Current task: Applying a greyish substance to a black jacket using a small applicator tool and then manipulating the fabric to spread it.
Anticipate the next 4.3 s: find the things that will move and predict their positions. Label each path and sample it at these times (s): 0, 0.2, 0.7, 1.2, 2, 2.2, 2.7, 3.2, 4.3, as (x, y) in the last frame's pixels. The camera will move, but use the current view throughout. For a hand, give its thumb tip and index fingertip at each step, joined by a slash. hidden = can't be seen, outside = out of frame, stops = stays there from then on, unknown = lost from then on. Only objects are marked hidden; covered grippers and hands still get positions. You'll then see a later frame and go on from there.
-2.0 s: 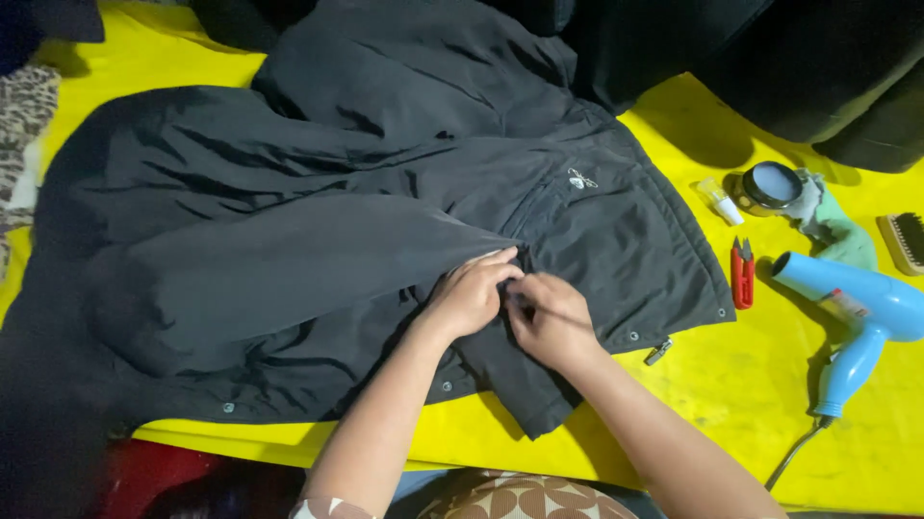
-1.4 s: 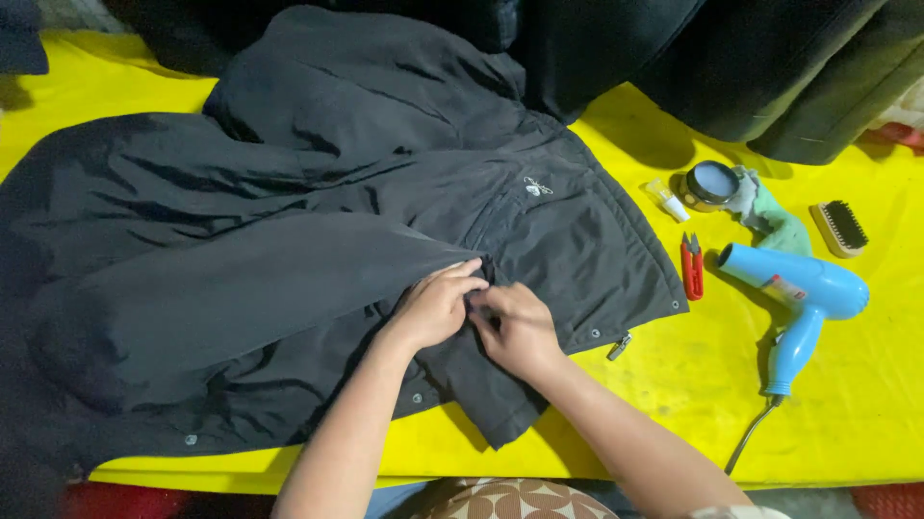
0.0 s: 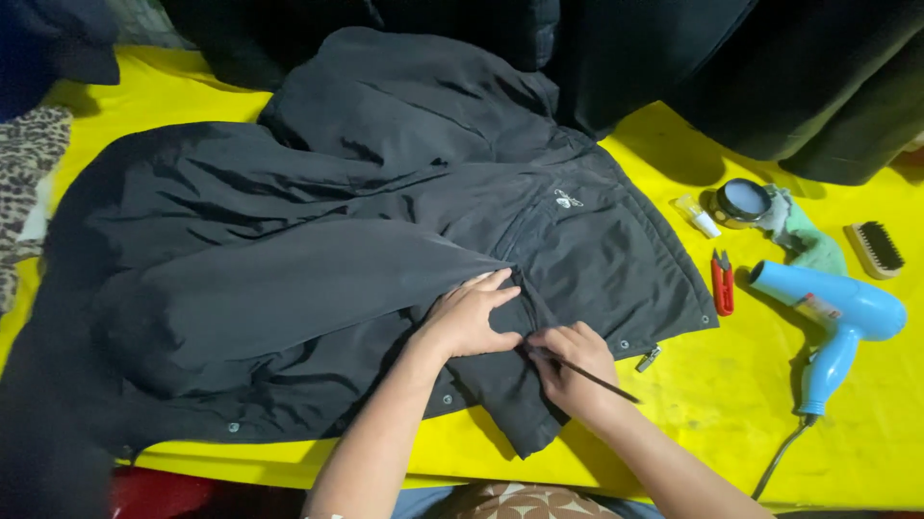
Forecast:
thin black applicator brush: (580, 371) (535, 301) (568, 341) (618, 403) (571, 344) (545, 323) (578, 354) (581, 417) (588, 421)
left hand: (521, 335)/(519, 287) (526, 338)/(510, 297) (523, 338)/(514, 280) (517, 323)/(516, 285) (496, 301)/(505, 287) (481, 288)/(506, 278) (479, 304)/(484, 302) (498, 394)/(493, 333) (509, 392)/(495, 325)
right hand: (534, 353)/(533, 348) (520, 301)/(517, 297) (528, 324)/(532, 320) (549, 370)/(552, 355) (531, 349)/(532, 338) (495, 331)/(496, 318) (513, 367)/(512, 351) (512, 398)/(509, 387) (520, 388)/(520, 380)

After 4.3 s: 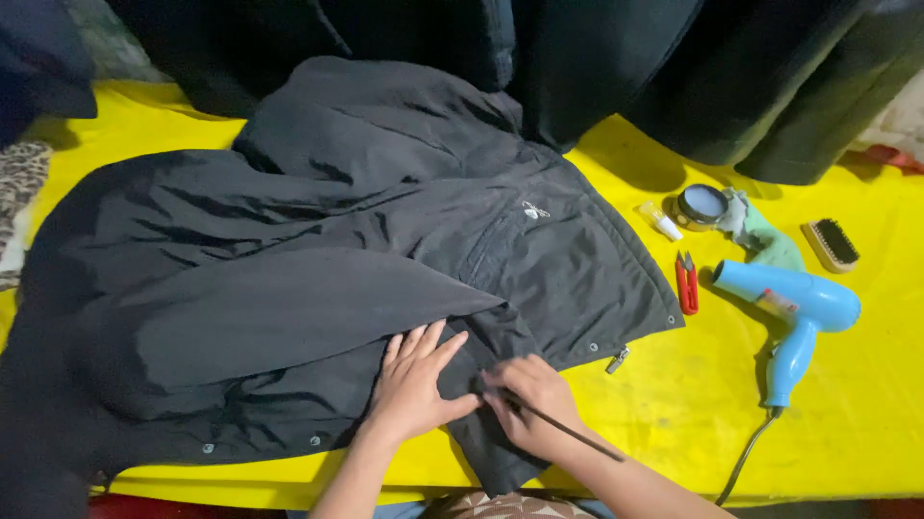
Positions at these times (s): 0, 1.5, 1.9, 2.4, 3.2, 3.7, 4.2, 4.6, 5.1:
thin black applicator brush: (552, 421) (534, 361) (595, 406) (551, 387) (571, 438) (541, 424) (511, 399) (551, 435) (534, 434)
left hand: (479, 398)/(465, 334) (485, 397)/(466, 323) (499, 380)/(477, 309) (499, 391)/(478, 316) (496, 379)/(473, 312) (464, 343)/(472, 315) stops
right hand: (486, 392)/(486, 385) (500, 370)/(500, 356) (514, 389)/(514, 375) (503, 353)/(496, 341) (520, 398)/(512, 385) (487, 391)/(482, 381) (475, 370)/(470, 352) (493, 396)/(485, 377) (489, 403)/(479, 390)

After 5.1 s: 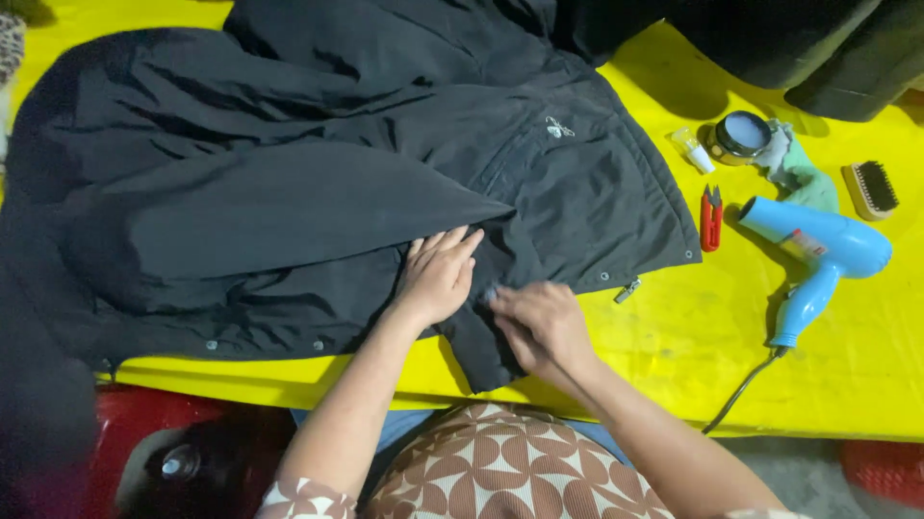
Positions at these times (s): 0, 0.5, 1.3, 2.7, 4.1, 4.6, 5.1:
thin black applicator brush: (541, 352) (555, 370) (538, 317) (539, 308) (558, 384) (550, 336) (526, 300)
left hand: (469, 259)/(481, 231) (472, 261)/(484, 237) (471, 266)/(490, 246) (474, 265)/(485, 245) (475, 267)/(481, 247) (491, 282)/(479, 237) (487, 298)/(471, 226)
right hand: (498, 319)/(488, 306) (505, 328)/(501, 310) (499, 281)/(490, 265) (502, 267)/(493, 255) (516, 339)/(508, 323) (510, 301)/(501, 285) (482, 269)/(471, 256)

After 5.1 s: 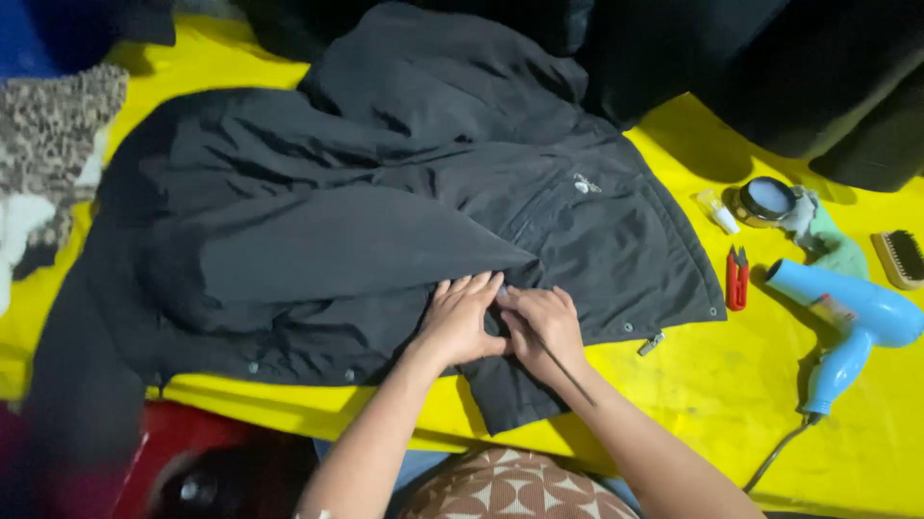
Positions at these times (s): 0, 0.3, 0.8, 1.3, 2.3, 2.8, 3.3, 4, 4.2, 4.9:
thin black applicator brush: (549, 347) (564, 418) (561, 396) (564, 376) (554, 357) (606, 411) (623, 423) (599, 409) (574, 361) (569, 369)
left hand: (511, 342)/(500, 274) (513, 364)/(504, 282) (521, 356)/(505, 282) (542, 350)/(514, 279) (535, 357)/(532, 289) (542, 359)/(533, 295) (545, 360)/(534, 301) (537, 363)/(535, 307) (535, 368)/(526, 298) (537, 361)/(524, 293)
right hand: (508, 314)/(499, 301) (531, 382)/(523, 362) (529, 365)/(521, 348) (531, 333)/(525, 317) (533, 327)/(528, 320) (553, 366)/(549, 348) (563, 380)/(559, 367) (548, 361)/(546, 352) (536, 324)/(530, 320) (533, 324)/(528, 311)

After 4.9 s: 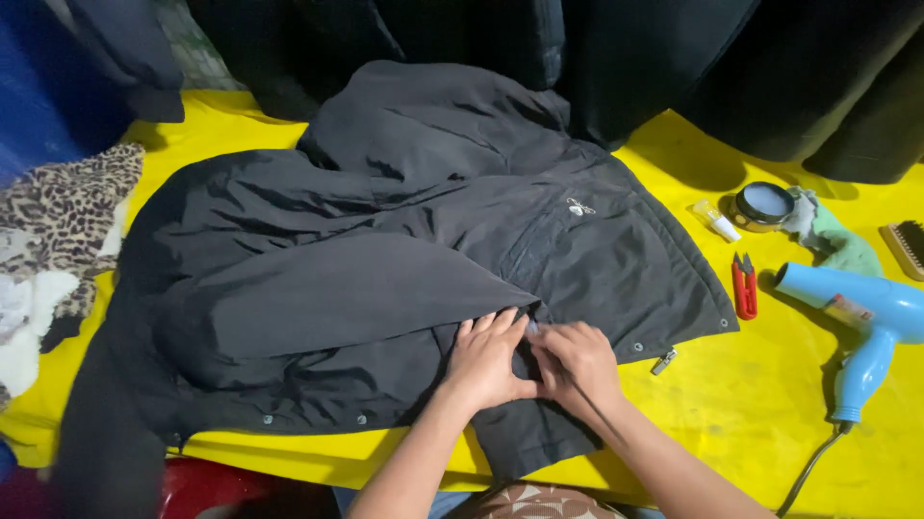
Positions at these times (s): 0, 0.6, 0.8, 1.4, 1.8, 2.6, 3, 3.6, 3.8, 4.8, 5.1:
thin black applicator brush: (577, 391) (581, 399) (596, 432) (593, 430) (582, 390) (702, 407) (594, 264) (584, 308) (581, 406) (591, 423) (620, 378)
left hand: (545, 385)/(526, 317) (542, 390)/(526, 318) (550, 395)/(527, 320) (547, 395)/(527, 319) (542, 384)/(525, 316) (499, 264)/(481, 256) (496, 259)/(496, 241) (512, 267)/(528, 265) (526, 281)/(529, 275) (527, 313)/(535, 307) (531, 318)/(521, 284)
right hand: (536, 348)/(530, 336) (540, 357)/(536, 350) (552, 395)/(549, 385) (545, 391)/(545, 376) (539, 349)/(535, 342) (635, 343)/(632, 330) (529, 266)/(545, 272) (530, 297)/(535, 288) (522, 368)/(529, 361) (526, 383)/(531, 373) (542, 349)/(548, 343)

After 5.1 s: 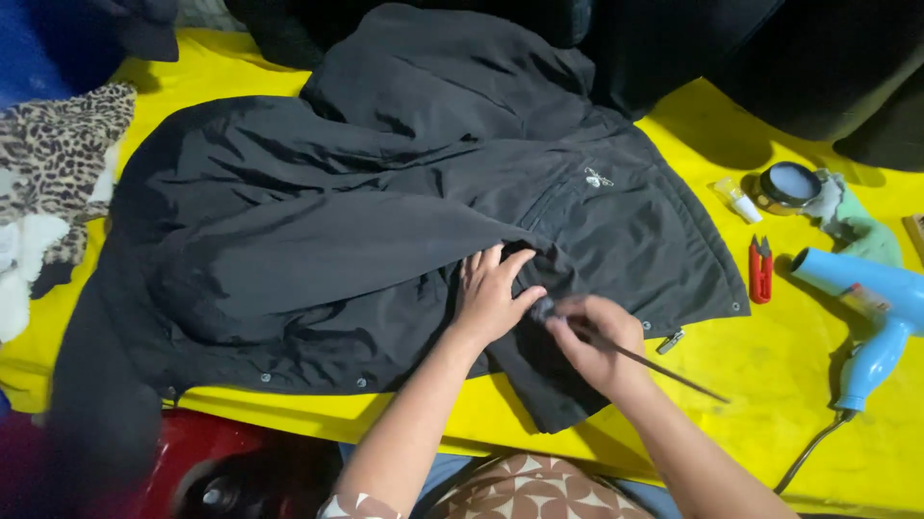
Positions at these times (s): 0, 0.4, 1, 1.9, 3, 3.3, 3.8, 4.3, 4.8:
thin black applicator brush: (630, 355) (633, 351) (616, 345) (631, 393) (590, 370) (585, 370) (601, 400) (597, 358) (693, 331)
left hand: (541, 290)/(532, 254) (539, 298)/(543, 283) (536, 298)/(543, 291) (536, 293)/(544, 281) (522, 287)/(538, 274) (526, 287)/(539, 272) (524, 285)/(537, 272) (527, 285)/(540, 270) (533, 281)/(535, 272)
right hand: (552, 322)/(558, 316) (558, 327)/(561, 320) (552, 316)/(566, 308) (563, 350)/(568, 345) (531, 330)/(533, 321) (539, 364)/(543, 353) (559, 366)/(563, 356) (560, 320)/(555, 308) (684, 305)/(691, 277)

